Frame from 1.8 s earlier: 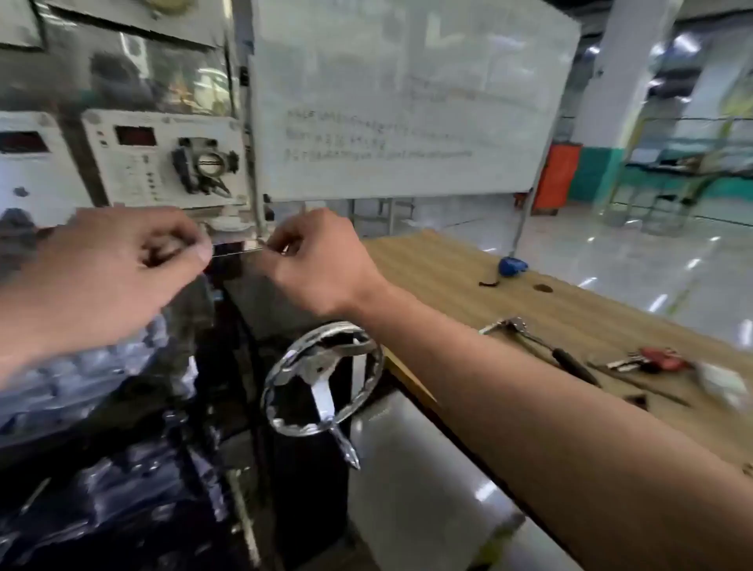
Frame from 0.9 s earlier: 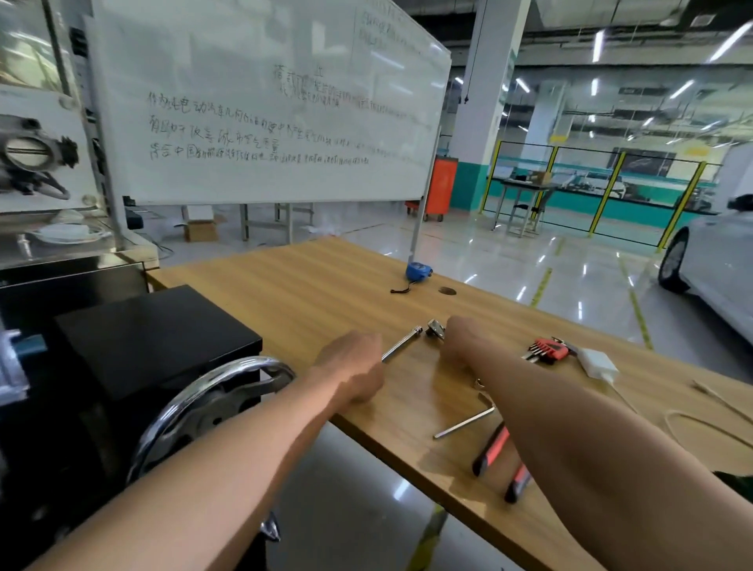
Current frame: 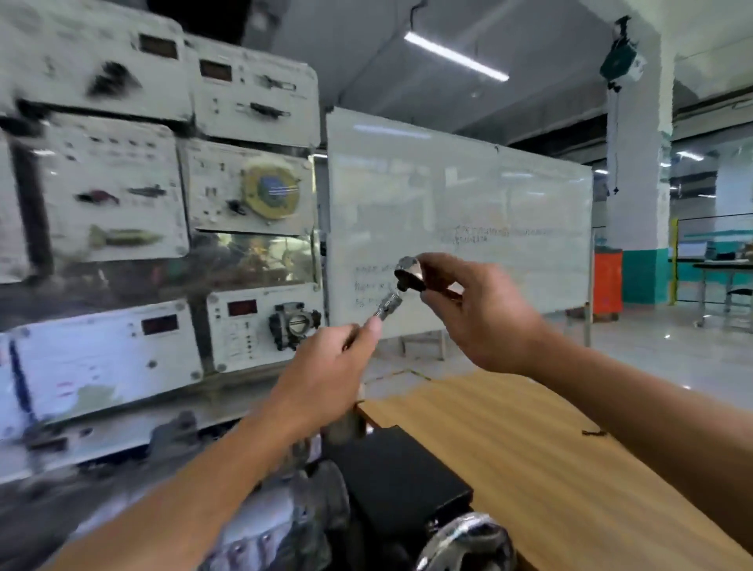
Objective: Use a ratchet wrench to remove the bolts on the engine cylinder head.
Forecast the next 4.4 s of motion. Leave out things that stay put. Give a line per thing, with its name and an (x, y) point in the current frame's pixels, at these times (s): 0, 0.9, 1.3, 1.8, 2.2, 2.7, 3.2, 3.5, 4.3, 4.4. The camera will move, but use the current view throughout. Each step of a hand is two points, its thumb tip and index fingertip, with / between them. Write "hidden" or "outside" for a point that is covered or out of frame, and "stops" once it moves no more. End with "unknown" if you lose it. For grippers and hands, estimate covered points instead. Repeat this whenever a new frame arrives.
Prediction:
ratchet wrench with black handle: (420, 277) outside outside (68, 420) outside outside (34, 446) (40, 411) outside (111, 399)
chrome socket extension bar: (367, 324) outside outside outside outside outside outside outside outside outside
left hand: (381, 312)/(358, 360) (12, 362)/(5, 450) (53, 379)/(31, 477) (93, 363)/(108, 415) (71, 374)/(96, 427) (74, 379)/(104, 428) (85, 396)/(115, 437) (94, 409)/(119, 435) (109, 423)/(96, 452) (131, 419)/(97, 458)
right hand: (426, 289)/(411, 265) (119, 310)/(79, 270) (144, 338)/(117, 293) (87, 377)/(111, 384) (46, 376)/(62, 345) (71, 383)/(51, 354) (66, 365)/(100, 384) (73, 401)/(116, 373) (119, 379)/(110, 368) (113, 414)/(136, 399)

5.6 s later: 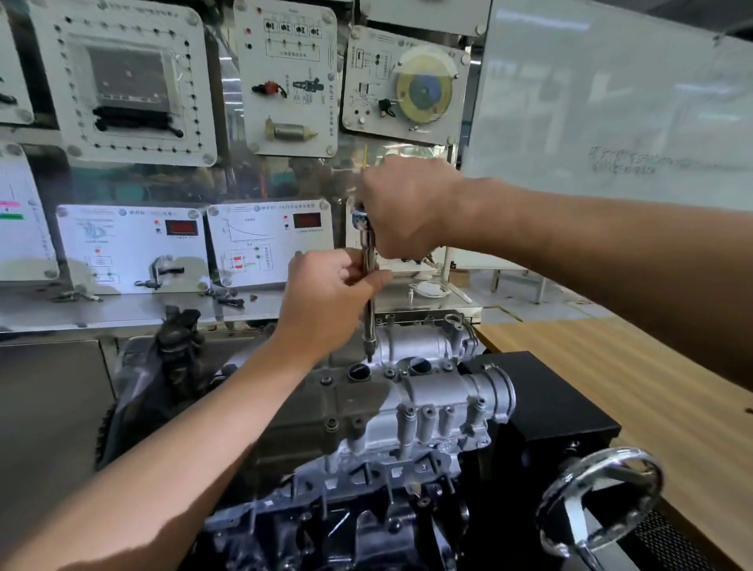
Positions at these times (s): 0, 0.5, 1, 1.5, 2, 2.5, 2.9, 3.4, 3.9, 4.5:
ratchet wrench with black handle: (362, 219) (389, 227) (508, 290) (514, 263) (513, 259) (512, 260) (460, 252) (392, 240) (422, 235) (425, 238)
chrome socket extension bar: (369, 297) (393, 304) (395, 287) (398, 307) (396, 311) (397, 320) (392, 317) (391, 318) (407, 310) (406, 313)
left hand: (392, 269)/(387, 272) (417, 279)/(416, 283) (420, 286)/(408, 297) (426, 278)/(416, 299) (418, 283)/(423, 285) (409, 294)/(420, 285) (415, 292)/(396, 300) (405, 298)/(408, 305) (412, 300)/(423, 301) (420, 301)/(421, 305)
right hand: (390, 225)/(391, 226) (410, 238)/(412, 237) (418, 267)/(424, 270) (430, 245)/(430, 255) (429, 251)/(428, 259) (418, 262)/(421, 262) (366, 261)/(399, 269) (357, 241)/(394, 241) (387, 227)/(409, 234) (390, 230)/(423, 242)

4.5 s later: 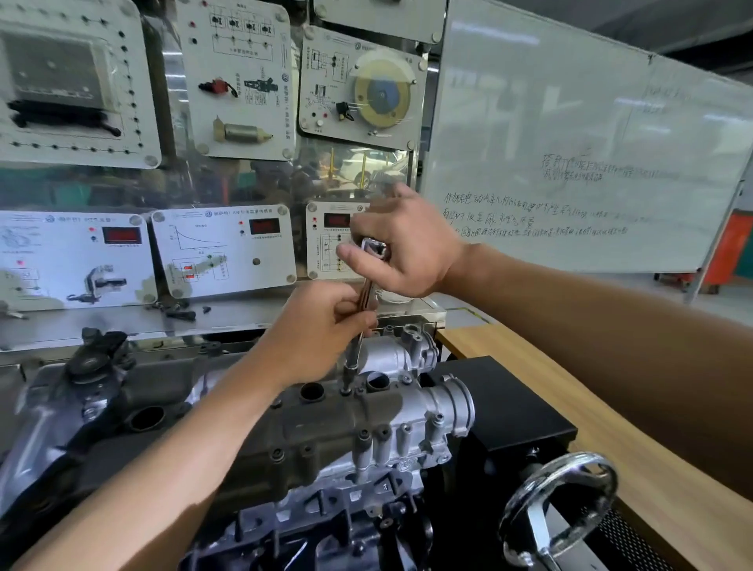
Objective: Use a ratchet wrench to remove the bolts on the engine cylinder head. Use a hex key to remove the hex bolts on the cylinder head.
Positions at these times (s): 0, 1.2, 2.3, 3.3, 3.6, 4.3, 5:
ratchet wrench with black handle: (375, 247) (540, 240) (547, 248) (608, 202) outside outside hidden
chrome socket extension bar: (359, 327) (424, 321) (425, 330) (489, 304) (678, 366) outside outside
silver L-shaped hex key: hidden hidden hidden hidden outside outside (674, 479)
left hand: (373, 314)/(375, 317) (442, 308)/(430, 305) (435, 301)/(422, 305) (480, 297)/(492, 284) (645, 376)/(661, 392) (735, 510)/(726, 512) (654, 471)/(637, 479)
right hand: (337, 239)/(373, 251) (408, 241)/(442, 245) (384, 234)/(429, 245) (449, 207)/(502, 232) (659, 274)/(703, 311) outside (701, 471)/(689, 474)

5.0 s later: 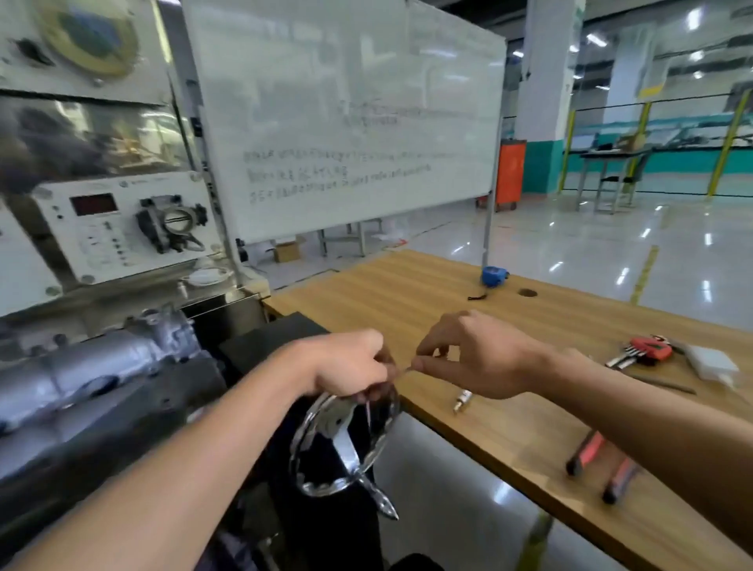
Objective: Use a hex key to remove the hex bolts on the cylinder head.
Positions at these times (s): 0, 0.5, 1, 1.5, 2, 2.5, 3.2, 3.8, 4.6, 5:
silver L-shaped hex key: (398, 372) (50, 391) (79, 392) (88, 395) (90, 409) (101, 423) (222, 348) (102, 408) outside outside
left hand: (394, 370)/(381, 382) (32, 378)/(53, 403) (63, 378)/(91, 384) (69, 384)/(82, 400) (55, 417)/(47, 448) (71, 433)/(56, 488) (220, 375)/(235, 371) (97, 430)/(123, 409) outside outside
right hand: (410, 359)/(415, 363) (113, 374)/(147, 379) (138, 378)/(146, 388) (132, 388)/(158, 394) (138, 386)/(153, 385) (147, 390)/(166, 387) (177, 405)/(182, 431) (140, 380)/(140, 399) (25, 441)/(79, 461) (17, 441)/(31, 486)

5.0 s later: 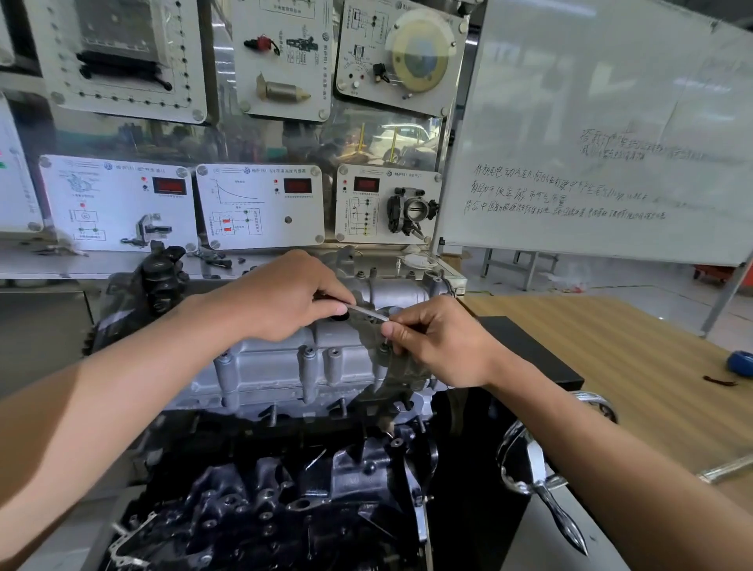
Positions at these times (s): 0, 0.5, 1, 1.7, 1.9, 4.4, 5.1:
silver L-shaped hex key: (362, 311) (350, 331) (445, 391) (366, 321) (350, 324) (404, 332) (320, 328)
left hand: (345, 306)/(360, 309) (336, 342)/(353, 330) (446, 392)/(452, 379) (366, 287)/(342, 310) (333, 329)/(307, 334) (406, 333)/(415, 336) (419, 323)/(403, 332)
right hand: (382, 325)/(394, 356) (380, 332)/(404, 355) (393, 350)/(400, 360) (379, 332)/(375, 349) (376, 329)/(371, 343) (327, 368)/(335, 343) (295, 334)/(304, 335)

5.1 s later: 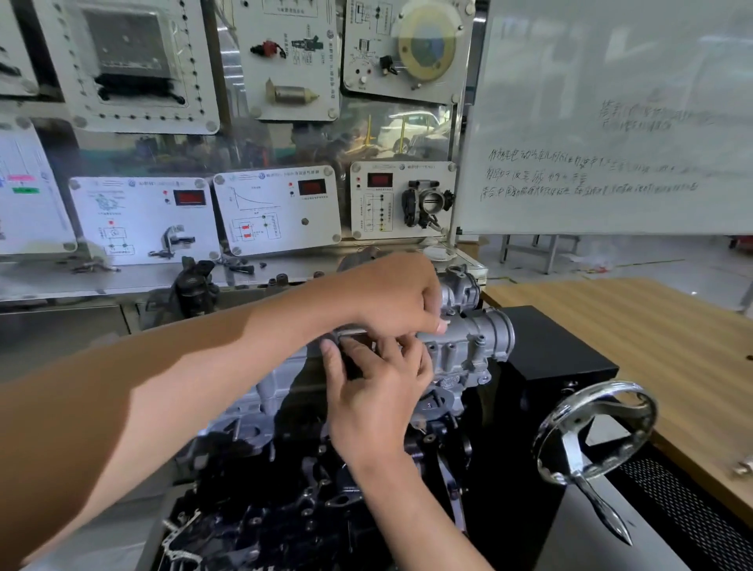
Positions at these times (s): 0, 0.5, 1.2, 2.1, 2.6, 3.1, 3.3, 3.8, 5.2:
silver L-shaped hex key: (351, 333) (349, 322) (322, 381) (306, 340) (282, 364) (276, 369) (277, 367) (282, 368) (288, 340)
left hand: (448, 323)/(432, 332) (368, 277)/(357, 291) (326, 416)/(272, 473) (259, 351)/(271, 337) (264, 349)/(280, 338) (261, 352)/(277, 338) (257, 353)/(271, 335) (256, 354)/(270, 332) (256, 360)/(263, 339)
right hand: (327, 340)/(335, 340) (332, 340)/(332, 348) (336, 348)/(330, 354) (287, 339)/(280, 344) (292, 383)/(276, 378) (284, 393)/(272, 382) (289, 395)/(283, 406) (297, 398)/(296, 411) (324, 320)/(323, 332)

